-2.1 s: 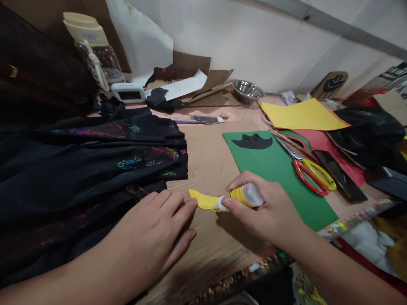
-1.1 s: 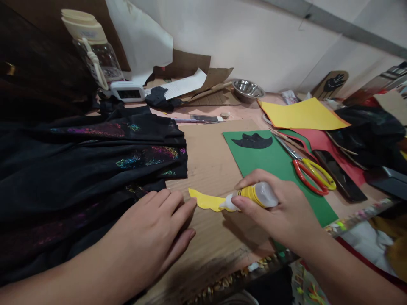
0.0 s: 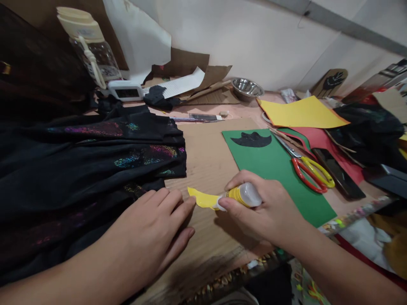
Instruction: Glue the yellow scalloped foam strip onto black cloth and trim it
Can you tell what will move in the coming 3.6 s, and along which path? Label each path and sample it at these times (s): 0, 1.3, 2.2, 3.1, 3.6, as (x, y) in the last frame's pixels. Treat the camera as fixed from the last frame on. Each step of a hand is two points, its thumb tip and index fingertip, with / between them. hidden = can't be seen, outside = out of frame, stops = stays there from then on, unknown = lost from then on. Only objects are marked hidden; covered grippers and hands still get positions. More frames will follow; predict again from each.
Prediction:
glue bottle with yellow label: (241, 197) (253, 193) (245, 198) (261, 199) (263, 199)
right hand: (219, 197)/(228, 197) (232, 192)/(242, 196) (223, 199)/(234, 202) (240, 195)/(247, 199) (240, 197)/(248, 200)

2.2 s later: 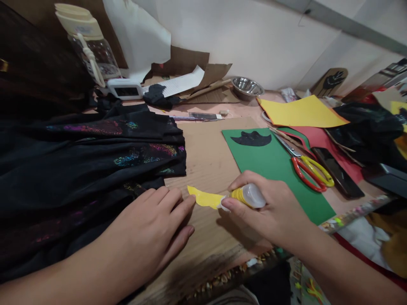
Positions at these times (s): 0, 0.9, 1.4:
glue bottle with yellow label: (245, 197) (261, 198) (263, 198)
right hand: (223, 197)/(234, 200) (240, 194)/(247, 198) (240, 196)/(248, 199)

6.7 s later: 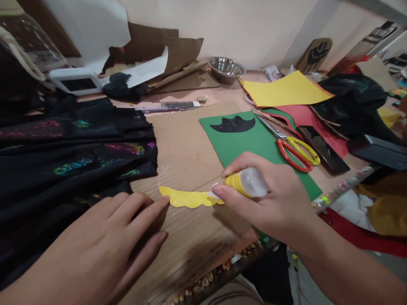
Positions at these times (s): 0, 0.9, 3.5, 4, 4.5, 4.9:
glue bottle with yellow label: (241, 184) (232, 180) (273, 172) (315, 169) (252, 177) (184, 174)
right hand: (214, 181)/(229, 185) (206, 180)/(221, 184) (251, 168)/(259, 174) (291, 155)/(290, 165) (224, 173)/(232, 174) (159, 177)/(176, 182)

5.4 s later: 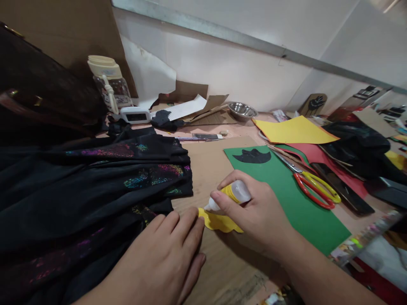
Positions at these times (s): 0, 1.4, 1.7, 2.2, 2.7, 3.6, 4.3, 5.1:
glue bottle with yellow label: (231, 195) (225, 199) (229, 201) (236, 204) (255, 208) (233, 203) (226, 199) (217, 197)
yellow scalloped foam strip: (223, 223) (215, 224) (215, 224) (216, 224) (225, 226) (216, 223) (211, 222) (210, 223)
left hand: (202, 246)/(205, 223) (200, 245)/(203, 224) (199, 246)/(204, 227) (198, 247)/(204, 228) (199, 245)/(204, 226) (198, 248)/(203, 228) (185, 226)/(190, 224) (187, 227)/(192, 224)
right hand: (212, 191)/(221, 198) (203, 199)/(216, 202) (207, 200)/(219, 204) (213, 201)/(228, 207) (230, 200)/(241, 209) (210, 202)/(225, 209) (201, 200)/(217, 204) (193, 200)/(208, 202)

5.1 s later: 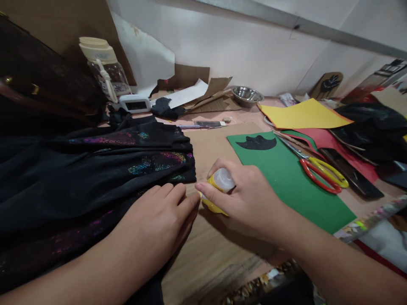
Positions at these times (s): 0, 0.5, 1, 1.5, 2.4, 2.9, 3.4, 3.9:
glue bottle with yellow label: (219, 181) (225, 186) (225, 187) (227, 189) (232, 192) (238, 197) (239, 193) (246, 195)
right hand: (195, 184)/(210, 187) (200, 188)/(219, 193) (201, 188)/(215, 189) (203, 191)/(218, 193) (206, 194)/(221, 197) (212, 197)/(230, 203) (212, 193)/(227, 198) (224, 194)/(240, 204)

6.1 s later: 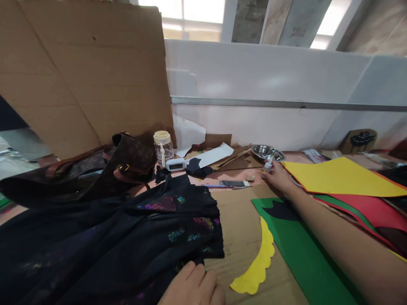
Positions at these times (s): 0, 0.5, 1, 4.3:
red and yellow handled scissors: (363, 244) (363, 244) (363, 244) (264, 175)
black cloth with glitter patches: (121, 244) (121, 244) (121, 244) (133, 259)

